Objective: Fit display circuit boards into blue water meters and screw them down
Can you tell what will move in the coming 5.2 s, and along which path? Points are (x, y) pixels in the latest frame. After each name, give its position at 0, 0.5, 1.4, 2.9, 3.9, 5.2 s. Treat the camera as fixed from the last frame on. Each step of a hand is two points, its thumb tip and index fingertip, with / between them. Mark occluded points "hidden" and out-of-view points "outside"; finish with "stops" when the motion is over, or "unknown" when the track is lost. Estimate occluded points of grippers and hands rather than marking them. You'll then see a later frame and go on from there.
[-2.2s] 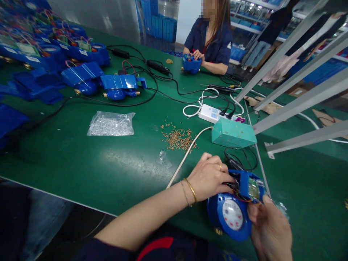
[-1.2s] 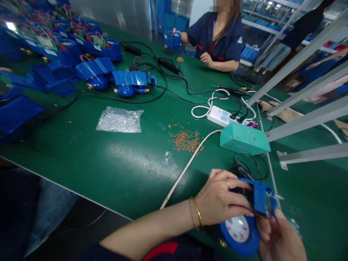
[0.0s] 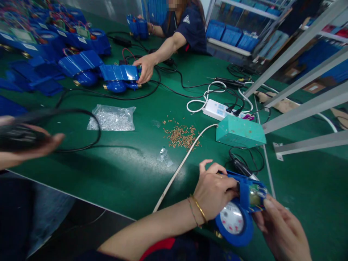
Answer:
green display circuit board: (257, 196) (251, 191) (250, 189) (246, 190) (249, 190) (244, 188)
left hand: (239, 192)/(235, 196) (237, 201)/(227, 197) (235, 192)/(230, 194) (228, 190)/(225, 176) (226, 184)/(229, 186) (226, 187)/(228, 192)
right hand: (262, 202)/(259, 211) (263, 198)/(260, 216) (262, 197)/(257, 211) (259, 198)/(253, 210) (263, 200)/(256, 213) (260, 198)/(252, 205)

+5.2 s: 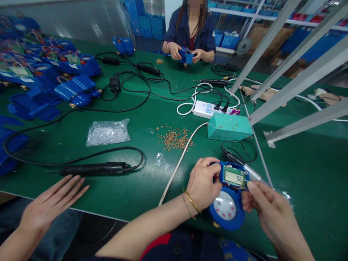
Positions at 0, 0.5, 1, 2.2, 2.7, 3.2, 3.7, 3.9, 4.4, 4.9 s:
green display circuit board: (234, 177) (235, 177) (237, 178) (236, 179) (235, 179) (236, 178) (233, 177) (232, 176) (232, 175) (228, 173)
left hand: (218, 179)/(220, 183) (221, 181)/(221, 182) (221, 182)/(223, 185) (235, 199)/(226, 161) (241, 198)/(236, 167) (243, 193)/(235, 168) (240, 192)/(233, 167) (242, 192)/(233, 168) (243, 194)/(233, 166) (229, 184)/(231, 186)
right hand: (247, 184)/(244, 192) (247, 185)/(246, 195) (248, 188)/(247, 194) (247, 184)/(246, 197) (249, 183)/(245, 193) (248, 181)/(244, 191) (247, 180)/(243, 192) (248, 179)/(243, 191) (248, 180)/(243, 191) (242, 177)/(237, 188)

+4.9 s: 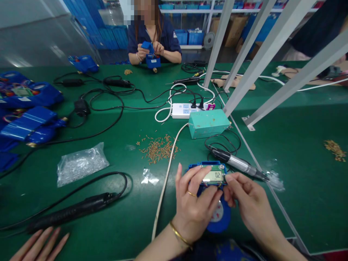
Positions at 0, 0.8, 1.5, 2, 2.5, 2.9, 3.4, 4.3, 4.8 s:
green display circuit board: (213, 175) (212, 175) (220, 179) stops
left hand: (215, 189)/(217, 191) (215, 187)/(200, 171) (223, 193)/(212, 167) (223, 194)/(214, 167) (224, 194)/(214, 167) (223, 193)/(214, 167) (224, 192)/(215, 166) (223, 192)/(212, 168) (222, 193)/(211, 168)
right hand: (226, 176)/(226, 188) (226, 175)/(224, 188) (236, 181)/(232, 190) (236, 190)/(230, 181) (230, 192)/(228, 182) (230, 191)/(227, 180) (232, 191)/(236, 176) (235, 193)/(234, 196) (235, 193)/(233, 198)

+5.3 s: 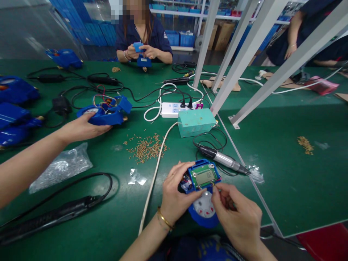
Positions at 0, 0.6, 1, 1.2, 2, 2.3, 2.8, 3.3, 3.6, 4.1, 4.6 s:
green display circuit board: (205, 175) (204, 176) (204, 176) (205, 176) (204, 176) (203, 176) (204, 176) (203, 177) (203, 178) (202, 183) (200, 179)
left hand: (206, 188)/(195, 165) (205, 188)/(195, 165) (205, 188)/(194, 165) (205, 189)/(195, 166) (205, 188)/(194, 165) (205, 189)/(194, 166) (205, 189)/(194, 166) (205, 191)/(194, 166) (204, 193)/(194, 167) (204, 199)/(195, 170) (202, 194)/(192, 167)
right hand: (216, 189)/(215, 191) (215, 188)/(215, 189) (215, 188)/(214, 190) (215, 188)/(215, 191) (217, 186)/(215, 184) (217, 187)/(213, 185) (215, 189)/(212, 187) (214, 189)/(211, 188) (212, 188)/(209, 189) (214, 190)/(209, 191) (209, 186)/(207, 167)

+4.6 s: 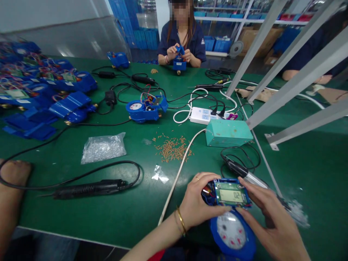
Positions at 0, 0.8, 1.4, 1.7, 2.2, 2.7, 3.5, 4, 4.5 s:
blue water meter: (229, 218) (230, 211) (233, 213) (233, 215) (235, 217) (240, 222) (233, 202) stops
green display circuit board: (231, 194) (230, 189) (231, 189) (233, 191) (233, 192) (239, 196) (238, 200) (236, 200) (234, 200)
left hand: (232, 213)/(224, 180) (233, 205)/(225, 176) (233, 203)/(226, 176) (233, 206)/(226, 177) (233, 209)/(228, 180) (241, 215)/(226, 171) (224, 196)/(223, 188) unknown
right hand: (241, 206)/(242, 185) (258, 204)/(251, 200) (256, 214)/(248, 198) (250, 218)/(249, 195) (256, 216)/(248, 194) (241, 204)/(238, 179) (241, 202)/(239, 185) (243, 151)/(242, 145) (241, 213)/(241, 187)

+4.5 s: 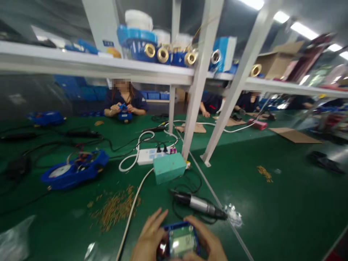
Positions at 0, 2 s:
blue water meter: (180, 246) outside
green display circuit board: (182, 242) (186, 253)
left hand: outside/(170, 248) outside/(184, 233)
right hand: (190, 255)/(187, 221) (170, 200)/(169, 201)

